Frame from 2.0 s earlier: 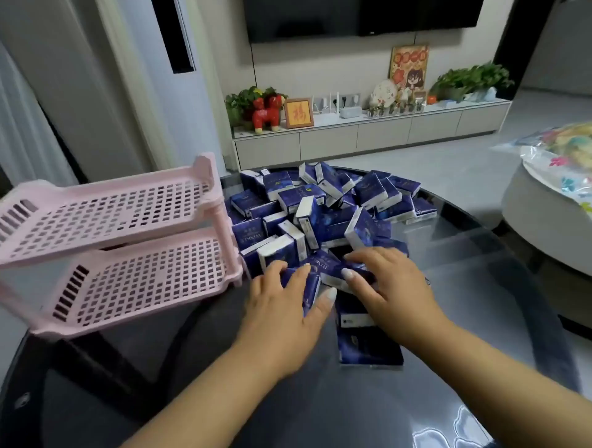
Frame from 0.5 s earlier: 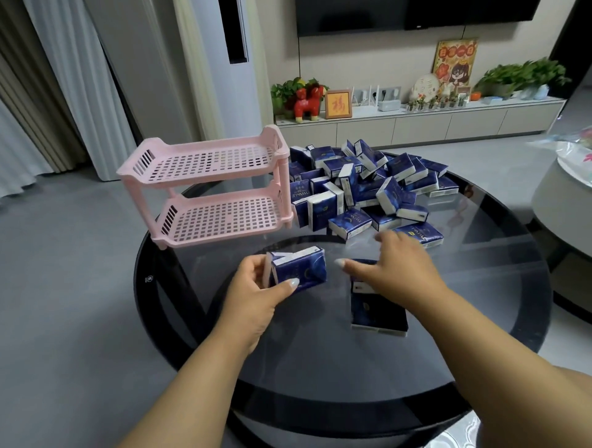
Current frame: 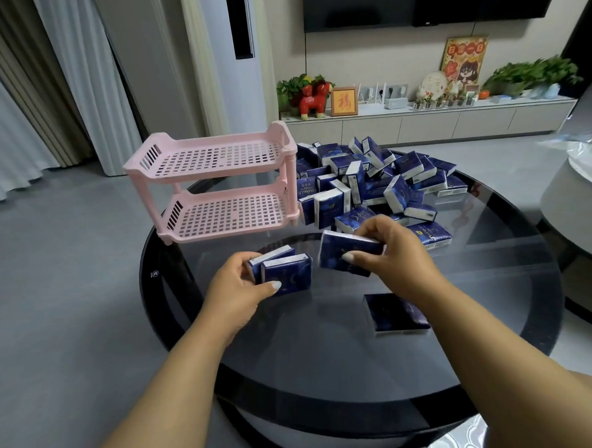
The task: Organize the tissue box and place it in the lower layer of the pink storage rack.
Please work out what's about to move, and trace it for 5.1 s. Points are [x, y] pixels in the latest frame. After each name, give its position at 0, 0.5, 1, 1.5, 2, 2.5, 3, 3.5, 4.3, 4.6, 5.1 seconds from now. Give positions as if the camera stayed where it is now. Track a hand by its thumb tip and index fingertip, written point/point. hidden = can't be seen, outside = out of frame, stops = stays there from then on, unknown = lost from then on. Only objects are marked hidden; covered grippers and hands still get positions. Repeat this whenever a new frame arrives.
pair of blue tissue packs: [281, 271] [290, 267] [278, 241] [260, 242] [241, 193] [262, 183] stops
blue tissue pack: [350, 253] [307, 282] [287, 264] [271, 260] [249, 209] [266, 198] [266, 194] stops
blue tissue pack: [397, 312] [397, 312] [397, 312] [397, 312] [397, 312] [397, 312] [397, 312] [397, 312] [386, 298] [355, 275] [319, 266]
blue tissue pack: [430, 236] [430, 236] [430, 236] [430, 236] [430, 236] [430, 236] [430, 236] [430, 236] [430, 236] [430, 236] [403, 239]
left hand: [277, 287]/[266, 259] [309, 296]/[285, 264] [295, 282]/[271, 242] [281, 280]/[261, 239] [262, 219]/[241, 192] [274, 209]/[264, 185] [274, 204]/[267, 184] [265, 200]/[241, 177] [328, 265]/[329, 269] [351, 269]/[355, 275] [313, 252]/[311, 252]
right hand: [341, 255]/[356, 242] [314, 284]/[315, 255] [297, 237]/[277, 242] [292, 228]/[261, 240] [265, 226]/[267, 220] [262, 230]/[265, 217] [260, 229]/[265, 218] [260, 231]/[267, 221] [383, 326]/[385, 283] [361, 290]/[360, 262] [389, 237]/[419, 233]

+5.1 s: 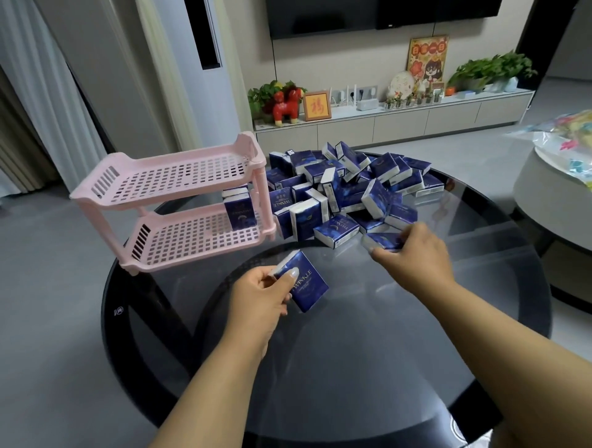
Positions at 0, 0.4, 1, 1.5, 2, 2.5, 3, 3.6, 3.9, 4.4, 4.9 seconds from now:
blue tissue pack: [302, 280] [303, 278] [261, 256] [262, 257] [269, 260] [265, 253] [237, 233] [238, 207] [239, 207] [237, 203] [232, 205]
blue tissue pack: [386, 242] [314, 261] [275, 274] [277, 276] [281, 278] [272, 275] [247, 253] [242, 225] [242, 224] [239, 220] [225, 224]
blue tissue pack: [337, 230] [337, 230] [332, 232] [327, 261] [308, 277] [303, 290] [304, 278] [293, 274] [292, 274] [291, 274] [290, 267]
left hand: [292, 271]/[290, 270] [294, 255]/[302, 266] [273, 279]/[259, 254] [276, 277]/[260, 255] [284, 278]/[274, 258] [273, 283]/[263, 252] [249, 260]/[233, 237] [239, 232]/[232, 211] [242, 234]/[228, 211] [244, 233]/[221, 212] [270, 251]/[270, 256]
right hand: [370, 246]/[401, 239] [320, 260]/[324, 240] [320, 243]/[337, 218] [312, 269]/[327, 252] [304, 252]/[316, 265] [307, 263]/[300, 269] [301, 250]/[302, 260] [294, 247]/[295, 252] [293, 247]/[294, 252] [292, 248]/[293, 253] [290, 246]/[294, 248]

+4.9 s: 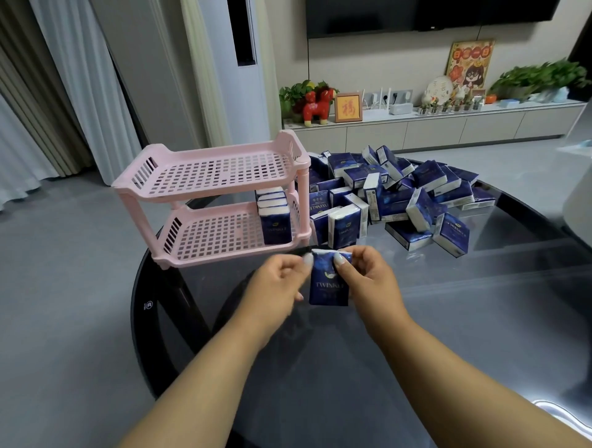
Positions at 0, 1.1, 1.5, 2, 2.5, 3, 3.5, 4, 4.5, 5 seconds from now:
blue tissue pack: [329, 278] [281, 259] [278, 249] [269, 203] [270, 204] [271, 201] [273, 210] [277, 210] hidden hidden
blue tissue pack: [344, 226] [304, 271] [289, 269] [276, 225] [276, 225] [275, 222] [275, 226] [280, 230] stops
left hand: [309, 258]/[308, 264] [277, 261]/[281, 254] [292, 281]/[275, 252] [278, 231]/[257, 207] [276, 227]/[263, 210] [275, 226]/[261, 208] [272, 221]/[252, 203] [257, 208]/[258, 209] [247, 188]/[243, 180] [250, 175]/[259, 177]
right hand: [331, 255]/[335, 257] [295, 271]/[296, 245] [304, 228]/[299, 257] [311, 235]/[295, 256] [306, 238]/[295, 257] [290, 232]/[320, 205] [286, 243]/[313, 212] [286, 243]/[311, 215] [281, 239]/[307, 217] [279, 238]/[307, 217]

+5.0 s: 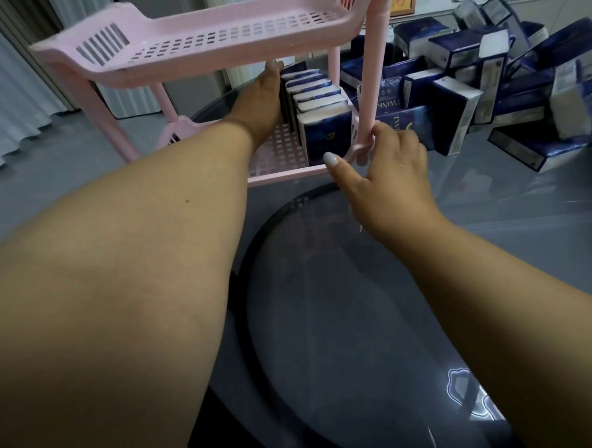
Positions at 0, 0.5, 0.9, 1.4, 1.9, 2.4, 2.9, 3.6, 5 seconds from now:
pink two-tier storage rack: [227, 85] [227, 85] [227, 85] [227, 85] [227, 85] [227, 85] [227, 85] [227, 85] [278, 83]
pair of blue tissue packs: [298, 75] [311, 69] hidden hidden hidden hidden hidden hidden hidden
left hand: [275, 54]/[288, 66] [284, 57]/[300, 71] [280, 51]/[301, 77] [289, 93]/[300, 96] [518, 104]/[465, 97] [470, 50]/[392, 72] [520, 109]/[472, 94] [507, 105]/[460, 88] [321, 192]/[292, 191]
right hand: [327, 151]/[368, 119] [327, 150]/[366, 120] [336, 145]/[380, 110] [448, 67]/[497, 27] [526, 116]/[515, 81] [557, 56]/[552, 64] [546, 140]/[534, 124] [563, 147]/[553, 127] [421, 199]/[430, 157]

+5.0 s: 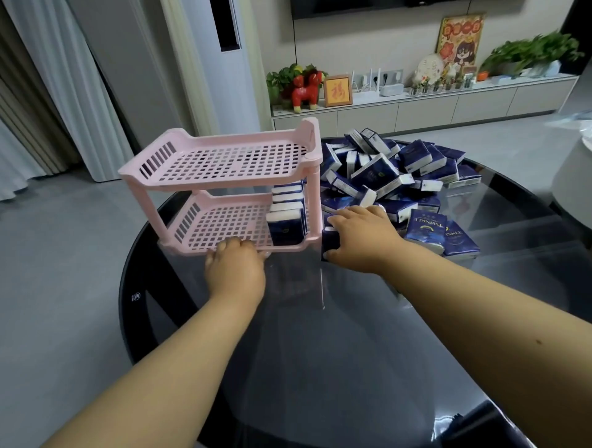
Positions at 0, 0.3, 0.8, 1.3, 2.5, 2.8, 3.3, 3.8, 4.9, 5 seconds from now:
pink two-tier storage rack: [231, 188] [214, 186] [208, 194] stops
blue tissue pack: hidden hidden [363, 306] [372, 304] [328, 311] [315, 305] [299, 288] [317, 298] [209, 193] [217, 188]
blue tissue pack: [426, 230] [426, 230] [426, 230] [426, 230] [388, 250] [322, 292] [310, 307] [324, 305] [219, 196] [225, 191]
blue tissue pack: hidden hidden hidden [400, 279] [389, 324] [389, 324] [373, 301] [338, 338] [229, 212] [234, 208]
blue tissue pack: [331, 240] [334, 240] [352, 278] [355, 294] [355, 294] [355, 294] [355, 294] [355, 294] [286, 288] [284, 284]
left hand: [262, 248]/[245, 248] [246, 244]/[234, 240] [276, 236]/[254, 233] [377, 286]/[356, 257] [312, 293]/[307, 285] [326, 281]/[316, 285] [326, 309]/[297, 280] [353, 355]/[313, 279] [237, 217]/[218, 193] [242, 212]/[219, 189]
right hand: [321, 251]/[329, 224] [321, 252]/[326, 230] [336, 279]/[329, 245] [386, 292]/[373, 276] [393, 271]/[401, 246] [332, 322]/[336, 277] [350, 291]/[373, 270] [338, 332]/[340, 275] [283, 284]/[294, 263] [283, 282]/[294, 263]

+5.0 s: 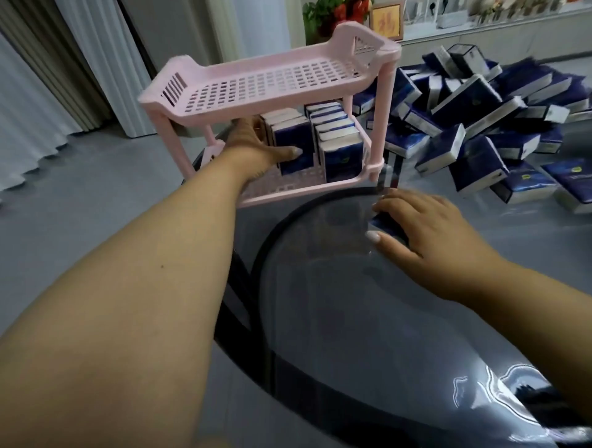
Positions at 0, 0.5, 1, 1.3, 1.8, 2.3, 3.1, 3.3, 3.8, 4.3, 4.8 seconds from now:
blue tissue pack: [279, 115] [289, 110] [294, 114] stops
blue tissue pack: [294, 146] [295, 139] [295, 140] [318, 126] stops
blue tissue pack: [388, 227] [380, 221] [384, 224] [408, 215] [428, 216] [427, 205] [390, 173] [392, 176] [392, 167] [282, 134] [301, 127]
blue tissue pack: [478, 165] [478, 165] [478, 165] [478, 165] [477, 162] [461, 175] [394, 193] [372, 203] [377, 210] [286, 168] [299, 157]
blue tissue pack: [524, 183] [524, 183] [524, 183] [524, 183] [524, 183] [524, 183] [524, 183] [524, 183] [490, 177] [459, 182] [449, 184]
left hand: [303, 151]/[273, 124] [300, 147]/[296, 123] [302, 152]/[262, 120] [308, 158]/[282, 142] [391, 224]/[378, 202] [375, 200]/[358, 214] [377, 189]/[391, 179] [404, 183]/[391, 181] [408, 207]/[369, 180] [296, 165]/[273, 143] [304, 164]/[283, 135]
right hand: [369, 229]/[371, 210] [374, 228]/[369, 215] [374, 232]/[372, 213] [379, 224]/[401, 189] [472, 167]/[477, 148] [475, 166]/[497, 172] [400, 216]/[399, 175] [424, 202]/[390, 180] [486, 195]/[507, 179] [449, 201]/[471, 177] [441, 202]/[459, 175]

